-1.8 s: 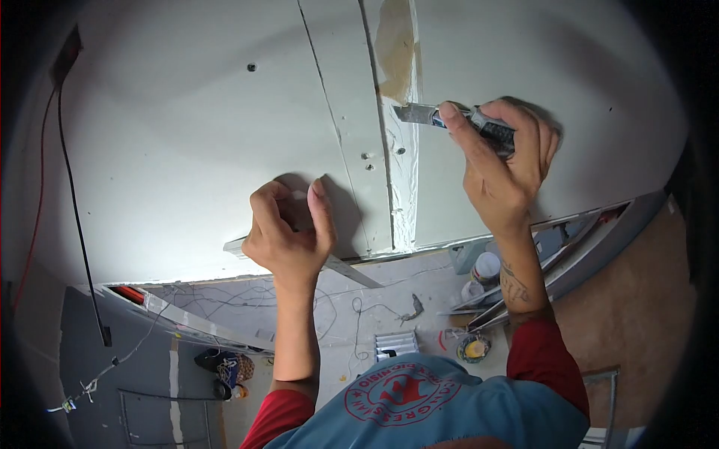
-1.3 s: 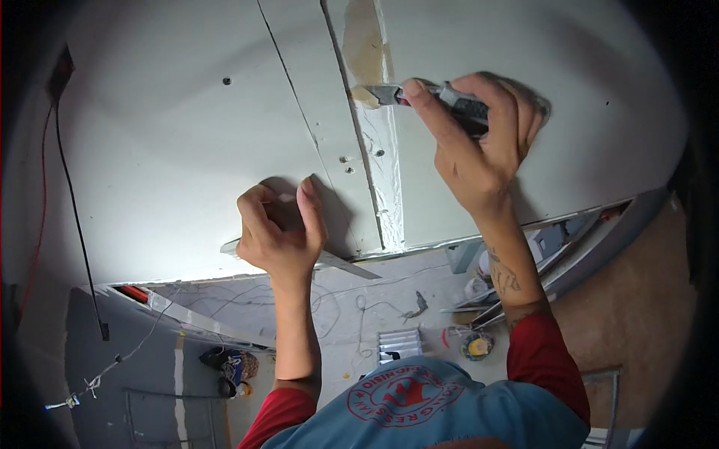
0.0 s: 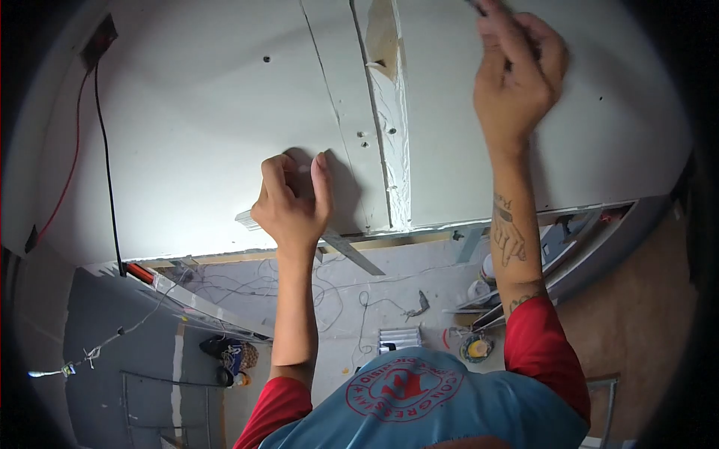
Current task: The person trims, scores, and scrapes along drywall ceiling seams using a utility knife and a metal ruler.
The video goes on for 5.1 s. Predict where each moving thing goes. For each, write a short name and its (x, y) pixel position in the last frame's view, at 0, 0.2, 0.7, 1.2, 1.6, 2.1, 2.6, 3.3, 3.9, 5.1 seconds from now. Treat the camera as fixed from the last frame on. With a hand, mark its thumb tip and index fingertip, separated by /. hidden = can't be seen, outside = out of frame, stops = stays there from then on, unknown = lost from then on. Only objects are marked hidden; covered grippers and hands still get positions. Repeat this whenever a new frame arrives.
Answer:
utility knife: (483, 9) (477, 57) (487, 91) (460, 91) (460, 101) (466, 107) (461, 88) (448, 90) (447, 96) (512, 38)
L-shaped metal ruler: (333, 239) (337, 242) (358, 192) (317, 313) (193, 273) (260, 252) (305, 238) (313, 231) (315, 222) (335, 229)
left hand: (311, 151)/(295, 166) (322, 130)/(302, 127) (353, 66)/(356, 63) (380, 224)/(361, 212) outside/(234, 413) (233, 261)/(217, 227) (292, 148)/(281, 158) (290, 144)/(281, 160) (290, 142)/(280, 158) (307, 125)/(291, 127)
right hand: (480, 27)/outside (469, 79)/(473, 50) (477, 101)/(490, 72) (459, 106)/(460, 74) (454, 110)/(455, 85) (467, 114)/(474, 80) (450, 98)/(441, 69) (441, 99)/(425, 75) (440, 105)/(424, 79) (505, 46)/(504, 27)

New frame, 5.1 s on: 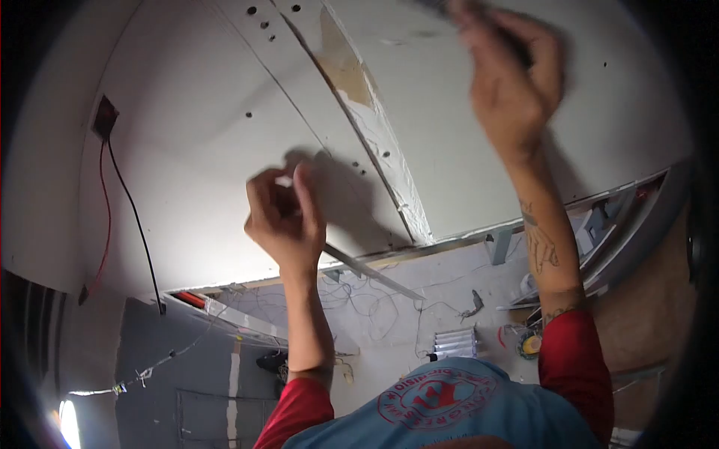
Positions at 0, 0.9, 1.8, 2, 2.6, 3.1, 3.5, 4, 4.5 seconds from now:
utility knife: (477, 22) (480, 319) (428, 334) (427, 323) (426, 317) (428, 383) (429, 384) hidden hidden
L-shaped metal ruler: (343, 258) (349, 343) (413, 393) (405, 398) (384, 412) (391, 422) (388, 433) (392, 425) (398, 405)
left hand: (302, 165)/(287, 170) (324, 287)/(323, 304) (386, 404)/(400, 405) (378, 410)/(391, 414) (386, 414)/(384, 419) (391, 423)/(395, 427) (391, 435)/(394, 440) (394, 425)/(398, 432) (422, 420)/(427, 427)
right hand: (476, 33)/(461, 13) (474, 320)/(480, 326) (412, 341)/(425, 340) (423, 317)/(416, 323) (418, 313)/(415, 318) (451, 374)/(457, 370) (451, 369)/(457, 364) (457, 351)/(465, 347) (469, 342)/(476, 337)

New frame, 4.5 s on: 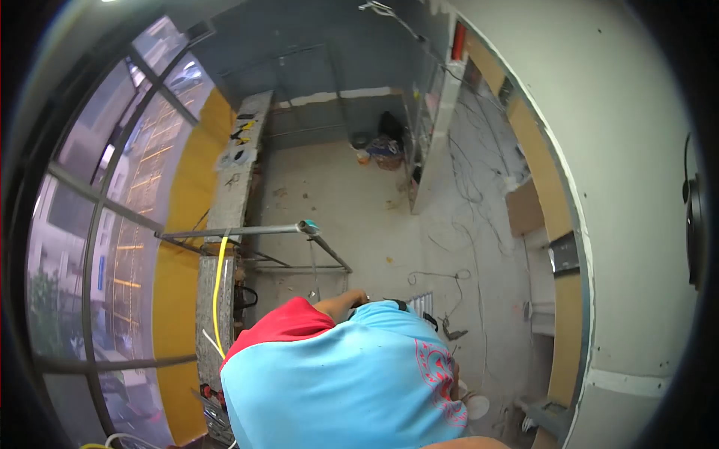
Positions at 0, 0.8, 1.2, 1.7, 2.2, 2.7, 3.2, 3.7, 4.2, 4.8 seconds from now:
L-shaped metal ruler: (385, 290) (423, 297) (419, 294) (413, 290) (408, 286) hidden hidden hidden (397, 282) hidden
left hand: (362, 310)/(353, 313) (437, 295)/(431, 290) (415, 297)/(415, 294) (390, 285)/(386, 284) (407, 287)/(407, 285) (401, 285)/(397, 285) (425, 287)/(416, 289) (400, 291)/(394, 290) (405, 279)/(401, 281) (394, 284)/(392, 283)

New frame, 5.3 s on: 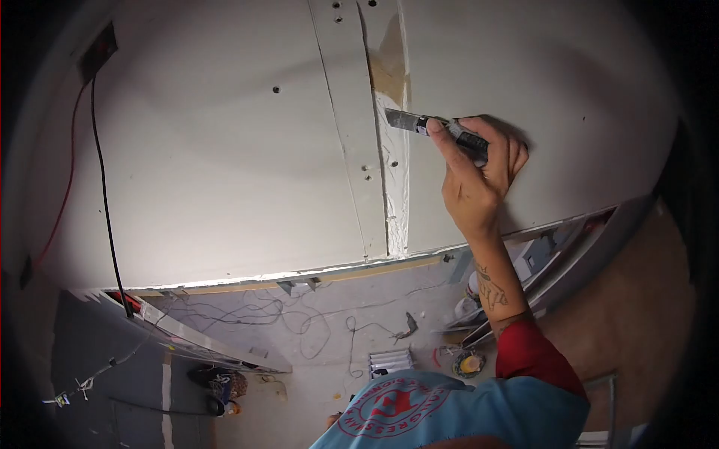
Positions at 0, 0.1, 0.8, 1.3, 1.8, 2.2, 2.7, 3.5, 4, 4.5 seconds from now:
utility knife: (449, 131) (451, 130) (456, 107) (498, 60) (535, 18) (529, 14) (507, 11) (449, 107) (450, 107) (453, 93)
L-shaped metal ruler: hidden hidden hidden (362, 369) (402, 225) (390, 182) (388, 179) (292, 198) (292, 184) (295, 186)
left hand: (346, 413)/(345, 414) (345, 413)/(344, 414) (344, 402)/(343, 405) (365, 359)/(347, 365) (391, 151)/(367, 146) (389, 100)/(371, 85) (381, 94)/(364, 85) (232, 76)/(223, 98) stops
right hand: (457, 144)/(432, 121) (457, 146)/(431, 122) (460, 118)/(432, 98) outside (505, 11)/outside (503, 11)/outside (500, 21)/outside (445, 115)/(419, 98) (446, 120)/(417, 99) (449, 105)/(417, 84)

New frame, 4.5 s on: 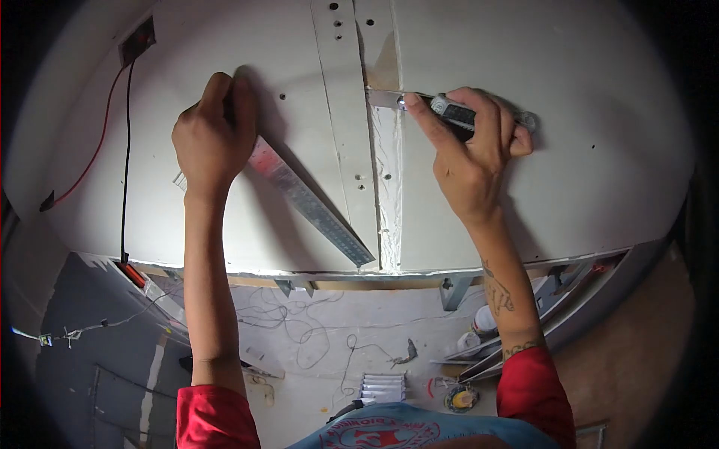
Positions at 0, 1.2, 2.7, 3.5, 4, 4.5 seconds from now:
utility knife: (447, 109) (459, 98) (462, 64) (454, 41) (461, 126) (467, 114)
left hand: (242, 77)/(234, 97) (240, 78)/(232, 97) (259, 78)/(245, 99) (267, 76)/(247, 97) (262, 80)/(245, 100) (260, 81)/(244, 100)
right hand: (446, 122)/(409, 98) (457, 109)/(433, 83) (461, 75)/(433, 55) (446, 58)/(423, 31) (454, 136)/(428, 117) (462, 126)/(434, 105)

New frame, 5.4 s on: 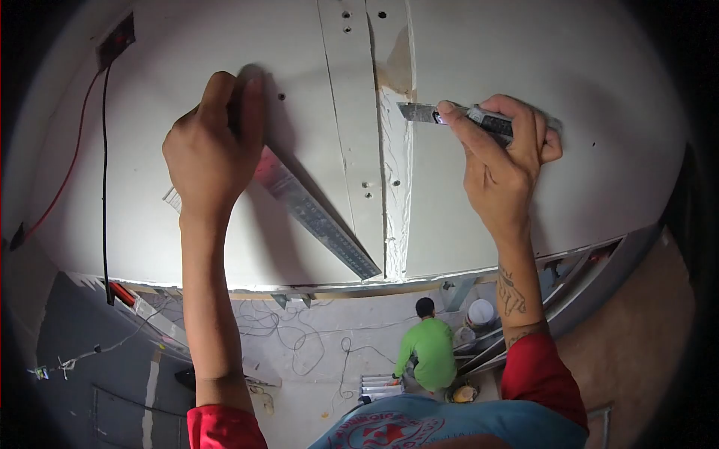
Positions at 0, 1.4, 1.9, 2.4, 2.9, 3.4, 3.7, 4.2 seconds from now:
utility knife: (476, 118) (492, 112) (480, 109) (501, 65) (520, 20) (493, 97) (497, 98) (490, 100)
L-shaped metal ruler: (298, 200) (342, 298) (294, 277) (306, 273) (386, 188) (393, 220) (390, 155) (310, 384)
left hand: (255, 80)/(236, 101) (358, 211)/(367, 142) (289, 188)/(260, 122) (292, 185)/(264, 120) (403, 80)/(390, 64) (378, 81)/(346, 77) (351, 34)/(339, 37) (298, 271)/(267, 219)
right hand: (466, 130)/(444, 108) (481, 126)/(461, 101) (468, 118)/(442, 97) outside (483, 14)/outside (478, 106)/(457, 87) (481, 106)/(462, 86) (472, 111)/(455, 88)

